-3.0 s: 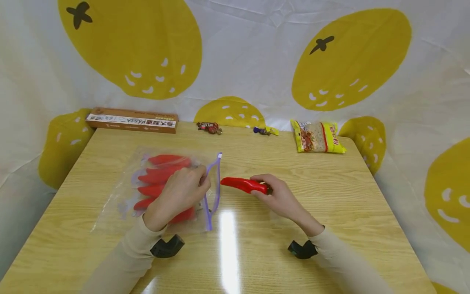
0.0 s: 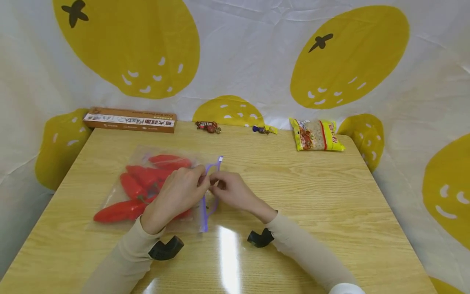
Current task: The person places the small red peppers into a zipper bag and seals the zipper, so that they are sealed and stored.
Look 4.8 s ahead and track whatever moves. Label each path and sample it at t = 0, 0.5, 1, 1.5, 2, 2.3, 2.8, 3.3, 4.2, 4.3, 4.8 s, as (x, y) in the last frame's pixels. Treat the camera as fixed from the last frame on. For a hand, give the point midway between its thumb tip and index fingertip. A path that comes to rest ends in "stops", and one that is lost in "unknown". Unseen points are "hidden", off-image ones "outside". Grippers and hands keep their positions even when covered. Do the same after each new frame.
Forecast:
clear printed zipper bag with purple seal: (158, 190) (171, 195) (204, 203) (232, 188) (233, 192) (231, 188) (231, 186) (235, 188) (238, 194) (238, 194) (241, 192)
left hand: (199, 183) (209, 194) (214, 216) (183, 198) (178, 143) (187, 146) (185, 147) (200, 140) (296, 162) (294, 161) (259, 151)
right hand: (208, 186) (233, 180) (263, 184) (301, 170) (302, 145) (281, 157) (284, 156) (293, 155) (302, 160) (302, 159) (309, 155)

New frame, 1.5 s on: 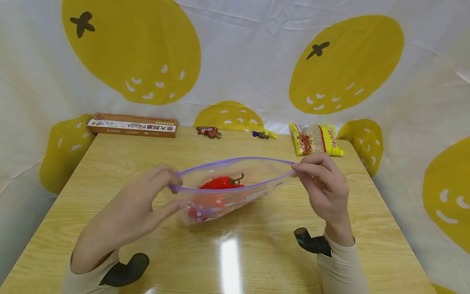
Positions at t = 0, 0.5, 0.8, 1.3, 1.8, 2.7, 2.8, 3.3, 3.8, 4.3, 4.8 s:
clear printed zipper bag with purple seal: (229, 189) (232, 194) (229, 190) (229, 189) (234, 190) (236, 196) (236, 196) (240, 194) (238, 195) (243, 195) (243, 193)
left hand: (182, 199) (178, 147) (187, 149) (185, 151) (199, 143) (293, 164) (291, 164) (257, 154) (253, 158) (229, 152) (198, 149)
right hand: (297, 172) (299, 149) (279, 160) (282, 159) (291, 158) (299, 162) (299, 162) (306, 158) (297, 159) (307, 157) (310, 155)

